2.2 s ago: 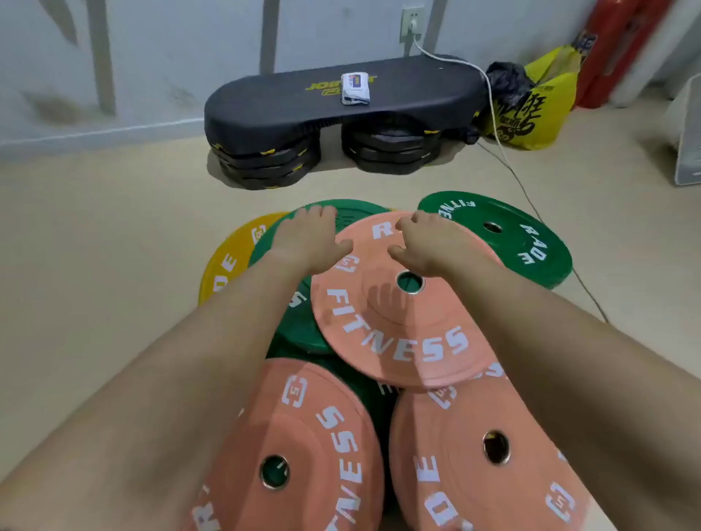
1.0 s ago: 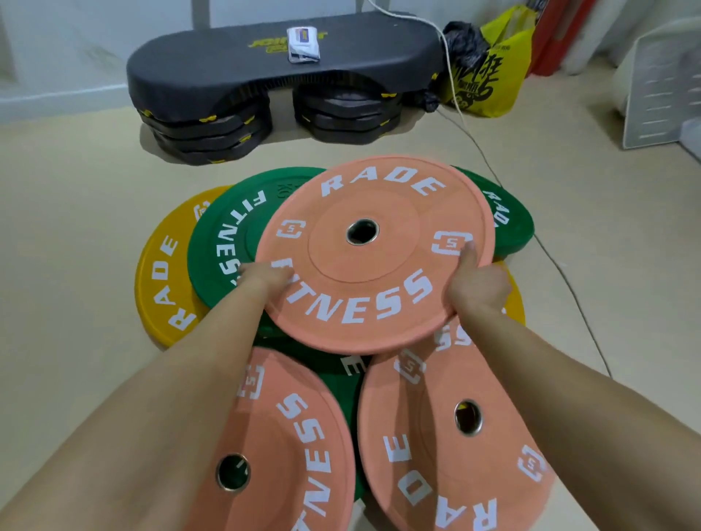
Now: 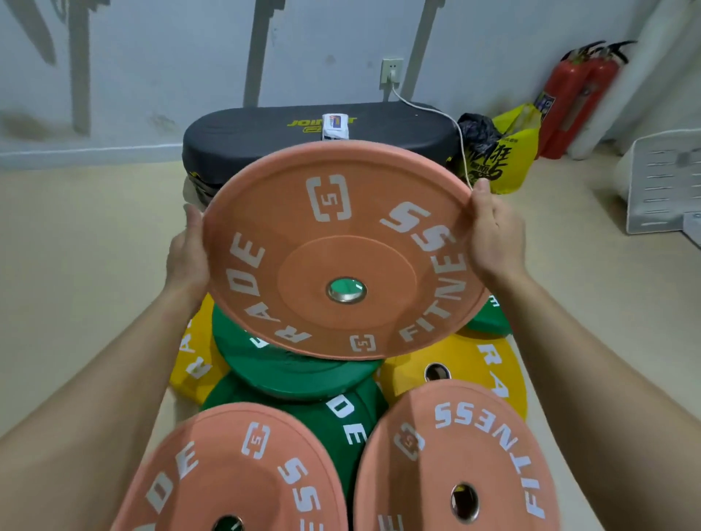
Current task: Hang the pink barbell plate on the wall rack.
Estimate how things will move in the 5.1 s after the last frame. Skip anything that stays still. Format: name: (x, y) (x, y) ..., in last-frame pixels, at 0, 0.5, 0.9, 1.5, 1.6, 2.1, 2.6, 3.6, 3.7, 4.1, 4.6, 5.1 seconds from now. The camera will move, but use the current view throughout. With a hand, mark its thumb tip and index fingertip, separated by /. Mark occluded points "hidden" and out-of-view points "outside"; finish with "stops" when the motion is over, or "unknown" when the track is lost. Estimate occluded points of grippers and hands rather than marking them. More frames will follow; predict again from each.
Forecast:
pink barbell plate: (346, 289) (332, 311) (275, 334) hidden hidden hidden hidden hidden hidden hidden hidden hidden
left hand: (198, 201)/(233, 225) (175, 257)/(208, 261) (51, 246)/(101, 252) unknown
right hand: (486, 183)/(480, 229) (497, 202)/(471, 233) (542, 130)/(489, 185) unknown

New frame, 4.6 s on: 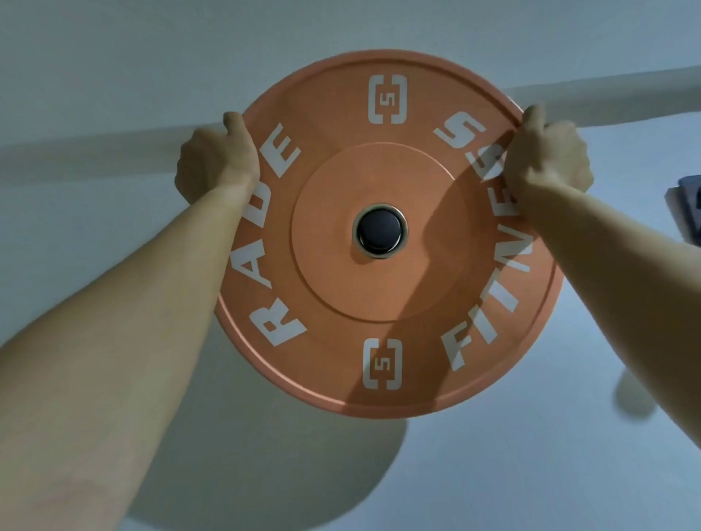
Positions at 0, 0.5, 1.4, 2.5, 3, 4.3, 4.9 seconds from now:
pink barbell plate: (380, 231) (379, 240) (375, 257) (374, 260) (376, 260) (378, 259) (383, 241)
left hand: (219, 113)/(231, 154) (317, 207)/(295, 162) (324, 239)/(306, 202) (360, 316)/(330, 273) (362, 315)/(332, 264) (359, 309)/(329, 266) (314, 305)/(288, 262)
right hand: (545, 112)/(530, 150) (444, 214)/(461, 170) (429, 236)/(462, 203) (419, 367)/(454, 364) (426, 329)/(448, 269) (431, 290)/(468, 243) (438, 288)/(472, 247)

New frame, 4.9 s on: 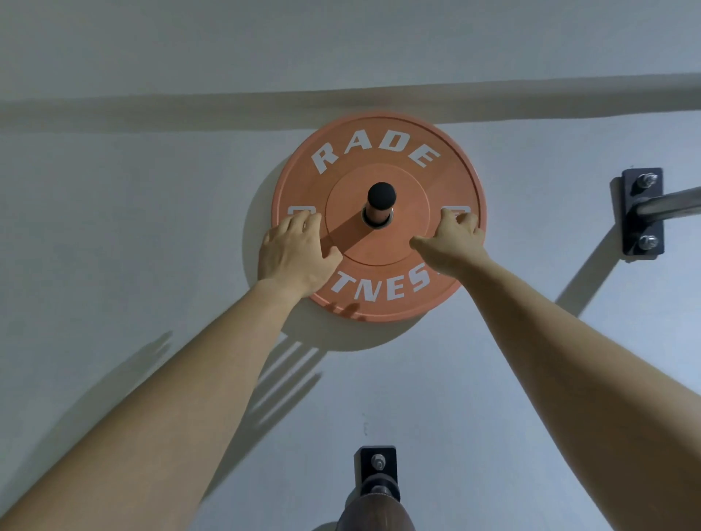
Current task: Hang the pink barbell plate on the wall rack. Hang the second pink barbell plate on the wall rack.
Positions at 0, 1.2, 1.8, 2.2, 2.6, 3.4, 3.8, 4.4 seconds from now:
right hand: (416, 240)/(445, 213) outside unknown

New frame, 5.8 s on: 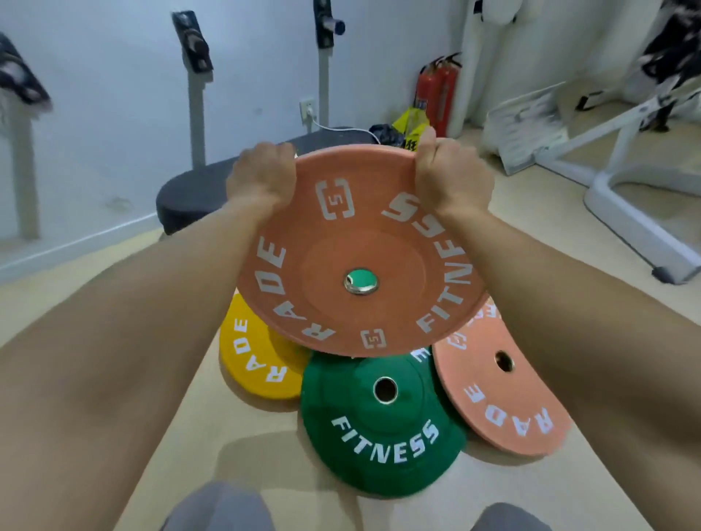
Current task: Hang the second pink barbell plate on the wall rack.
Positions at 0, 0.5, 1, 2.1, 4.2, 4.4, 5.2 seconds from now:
pink barbell plate: (360, 281) (332, 284) (329, 273) (286, 187) hidden hidden outside
left hand: (277, 148)/(281, 168) (282, 178)/(278, 205) (247, 189)/(261, 212) (142, 123)/(179, 149) unknown
right hand: (433, 127)/(427, 160) (411, 200)/(407, 218) (417, 194)/(412, 217) (462, 126)/(445, 151) unknown

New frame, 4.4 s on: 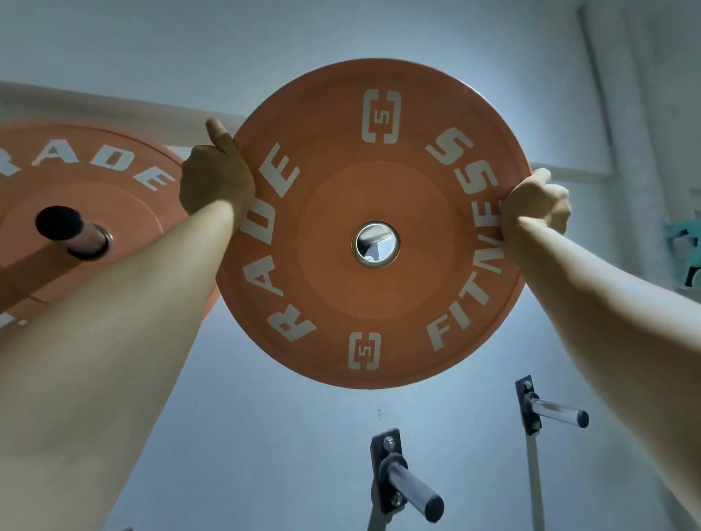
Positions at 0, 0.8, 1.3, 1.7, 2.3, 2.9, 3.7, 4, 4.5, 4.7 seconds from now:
pink barbell plate: hidden (381, 233) (364, 235) (368, 235) stops

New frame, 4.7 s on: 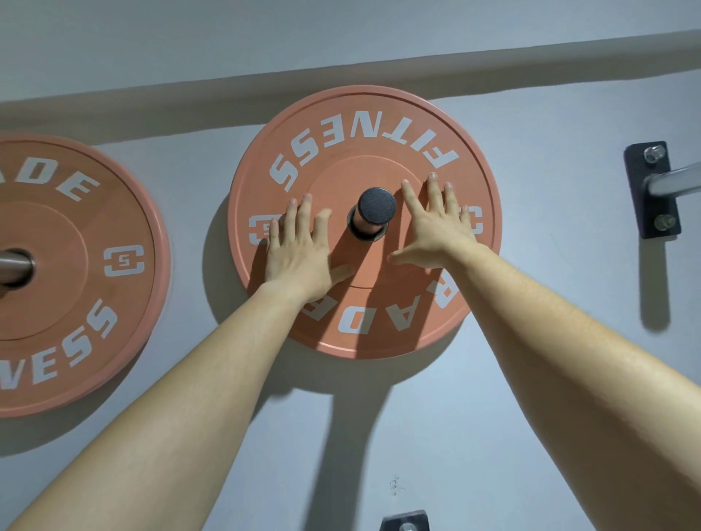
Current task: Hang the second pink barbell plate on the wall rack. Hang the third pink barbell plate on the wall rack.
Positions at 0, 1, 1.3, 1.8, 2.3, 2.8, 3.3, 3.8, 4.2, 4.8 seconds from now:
left hand: (343, 262)/(323, 204) (110, 360)/(118, 292) outside outside unknown
right hand: (391, 257)/(408, 175) (244, 374)/(291, 269) (51, 435)/(140, 303) outside unknown

